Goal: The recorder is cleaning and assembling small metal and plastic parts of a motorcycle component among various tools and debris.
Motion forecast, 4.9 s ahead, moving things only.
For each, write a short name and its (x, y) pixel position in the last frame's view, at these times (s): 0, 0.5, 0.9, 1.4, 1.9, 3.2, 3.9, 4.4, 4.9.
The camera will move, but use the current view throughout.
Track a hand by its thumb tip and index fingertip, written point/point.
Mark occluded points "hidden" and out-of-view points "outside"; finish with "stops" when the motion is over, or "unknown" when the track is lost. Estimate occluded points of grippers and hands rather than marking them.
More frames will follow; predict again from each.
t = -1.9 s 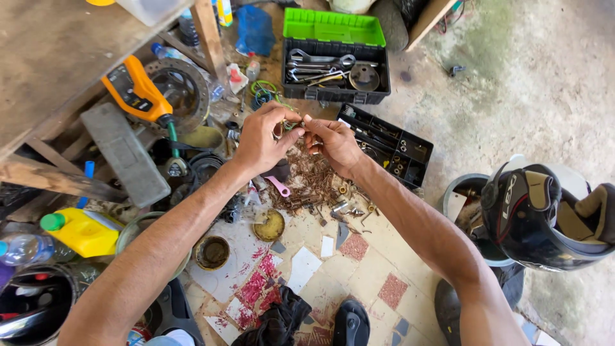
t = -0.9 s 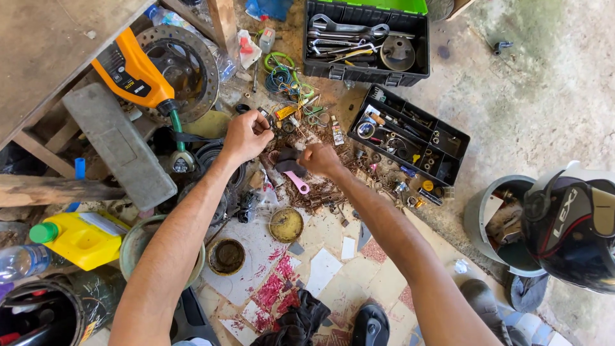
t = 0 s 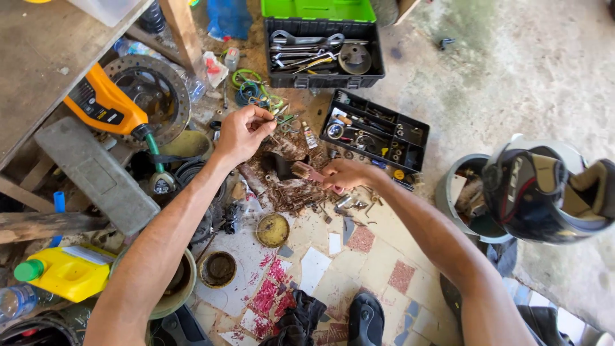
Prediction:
pink brush: (315, 177) (382, 84) (343, 112) (362, 92) (366, 112) (286, 162) (265, 169) stops
small dark brown cloth: (283, 165) (283, 165) (283, 165) (283, 165) (283, 165) (283, 165) (281, 160) (315, 133) (347, 135)
small metal nut: (275, 118) (322, 92) (329, 84) (333, 89) (322, 90) (259, 130) (248, 138) (297, 117) hidden
left hand: (274, 125)/(271, 120) (323, 94)/(323, 103) (328, 83)/(332, 93) (332, 90)/(335, 107) (319, 88)/(323, 104) (258, 134)/(257, 129) (250, 143)/(249, 136) (294, 123)/(290, 115) (339, 123)/(344, 111)
right hand: (321, 184)/(328, 190) (379, 126)/(370, 125) (351, 134)/(354, 141) (372, 120)/(368, 129) (374, 135)/(370, 143) (294, 171)/(299, 177) (303, 167)/(300, 165) (338, 118)/(326, 115) (349, 123)/(347, 113)

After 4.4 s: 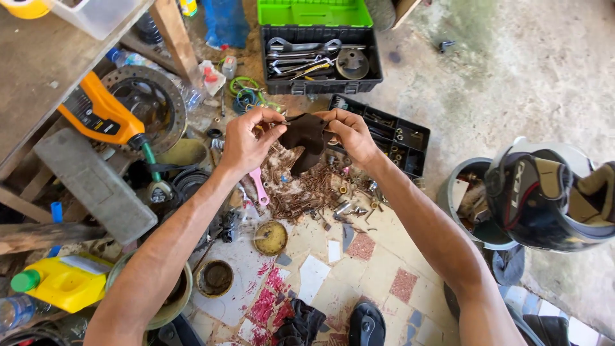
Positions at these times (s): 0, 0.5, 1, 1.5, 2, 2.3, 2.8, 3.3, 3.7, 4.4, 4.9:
small dark brown cloth: (305, 139) (337, 141) (345, 131) (315, 130) (293, 160) (284, 179) stops
small metal nut: (286, 123) hidden hidden hidden (243, 109) (239, 113) (323, 124) (417, 121) (434, 126) (418, 121) (415, 124)
left hand: (284, 129)/(280, 121) (328, 129)/(331, 117) (340, 113)/(332, 107) (301, 87)/(299, 104) (241, 109)/(244, 119) (240, 115)/(241, 118) (321, 129)/(318, 122) (417, 126)/(416, 118) (432, 128)/(434, 121) (418, 121)/(419, 115) (403, 121)/(404, 113)
right hand: (329, 123)/(317, 120) (339, 128)/(337, 119) (343, 111)/(346, 109) (315, 105)/(318, 101) (289, 141)/(292, 131) (268, 152)/(274, 144) (333, 117)/(322, 132) (422, 116)/(414, 128) (435, 124)/(430, 132) (420, 121)/(414, 124) (418, 126)/(417, 123)

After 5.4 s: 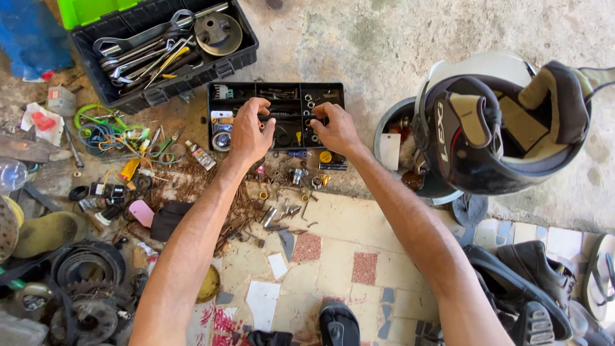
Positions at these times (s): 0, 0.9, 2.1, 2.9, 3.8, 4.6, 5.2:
small dark brown cloth: (171, 219) (171, 219) (171, 219) (171, 219) (179, 234) (183, 176) (143, 181)
cylindrical steel socket: (268, 216) (268, 216) (284, 200) (257, 223) (158, 204) (126, 207) (133, 202)
left hand: (273, 121)/(267, 105) (269, 180)/(265, 165) (285, 209)/(279, 197) (256, 233)/(260, 219) (161, 210)/(152, 199) (132, 219)/(137, 197) (148, 210)/(142, 194)
right hand: (312, 120)/(317, 111) (320, 202)/(321, 188) (294, 198)/(296, 190) (285, 200)/(262, 209) (186, 223)/(190, 214) (190, 175)/(196, 174) (135, 175)/(144, 170)

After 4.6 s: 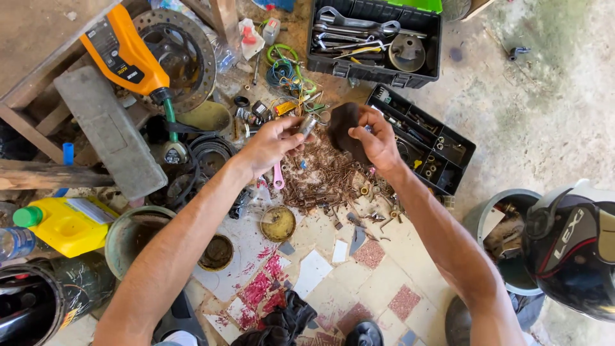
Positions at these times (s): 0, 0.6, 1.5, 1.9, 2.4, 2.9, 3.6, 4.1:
small dark brown cloth: (347, 130) (363, 115) (405, 141) (405, 132) (375, 147) (354, 131) (314, 182) (314, 182)
cylindrical steel socket: (307, 126) (358, 128) (406, 138) (387, 133) (367, 127) (348, 122) (323, 124) (341, 133)
left hand: (303, 137)/(312, 123) (361, 140)/(356, 125) (391, 132)/(392, 130) (402, 123)/(394, 135) (402, 150)/(375, 149) (330, 97)/(330, 133) (316, 126)/(310, 125) (332, 140)/(340, 104)
right hand: (353, 132)/(358, 135) (361, 108)/(376, 109) (403, 148)/(411, 123) (420, 131)/(417, 124) (408, 130)/(395, 133) (380, 117)/(377, 101) (349, 115)/(328, 127) (372, 126)/(356, 121)

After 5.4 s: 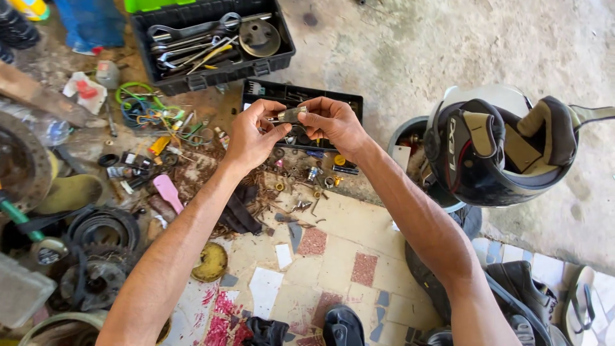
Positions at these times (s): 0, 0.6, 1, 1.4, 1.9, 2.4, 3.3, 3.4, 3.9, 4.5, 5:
cylindrical steel socket: (291, 115) (304, 126) (305, 127) (305, 132) (308, 128) (309, 133) stops
brass ring: (280, 186) (280, 186) (280, 186) (280, 186) (280, 186) (280, 186) (270, 183) (259, 181) (207, 170) (202, 176) (261, 143)
left hand: (291, 126)/(283, 109) (301, 130)/(299, 117) (302, 127)/(302, 113) (303, 132)/(300, 117) (295, 138)/(294, 129) (274, 174)/(270, 165) (271, 191)/(268, 181) (259, 187)/(255, 176) (193, 190)/(189, 177) (193, 197)/(171, 190) (261, 160)/(248, 154)
right hand: (303, 113)/(300, 108) (314, 127)/(316, 116) (317, 123)/(318, 112) (316, 131)/(315, 118) (314, 131)/(317, 117) (309, 153)/(310, 139) (300, 177)/(297, 165) (292, 178)/(290, 166) (218, 187)/(213, 181) (208, 171)/(205, 176) (265, 142)/(269, 149)

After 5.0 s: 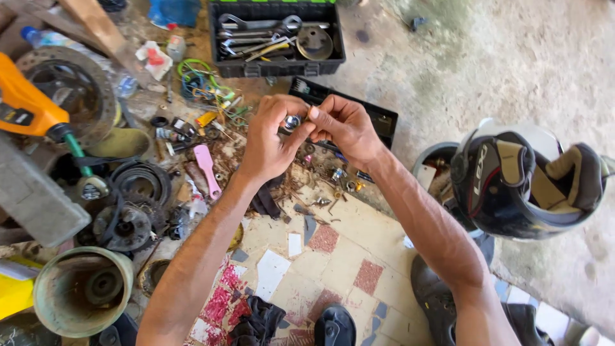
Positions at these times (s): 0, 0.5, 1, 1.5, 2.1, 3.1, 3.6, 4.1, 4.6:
brass ring: (310, 112) (365, 114) (364, 133) (366, 134) hidden hidden hidden hidden hidden
small gold fitting: (359, 185) (359, 185) (359, 185) (359, 185) (354, 182) (347, 106) (256, 85) (152, 110) (174, 114)
left hand: (312, 124)/(304, 114) (374, 115)/(376, 99) (365, 134)/(370, 122) (348, 135)/(352, 126) (357, 184)/(359, 177) (358, 113)/(349, 105) (263, 98)/(252, 72) (150, 114)/(145, 106) (168, 115)/(165, 111)
right hand: (316, 111)/(317, 119) (377, 111)/(376, 107) (369, 132)/(373, 124) (371, 131)/(374, 124) (375, 145)/(378, 137) (355, 123)/(353, 105) (263, 105)/(255, 88) (188, 166)/(188, 163) (213, 186)/(215, 174)

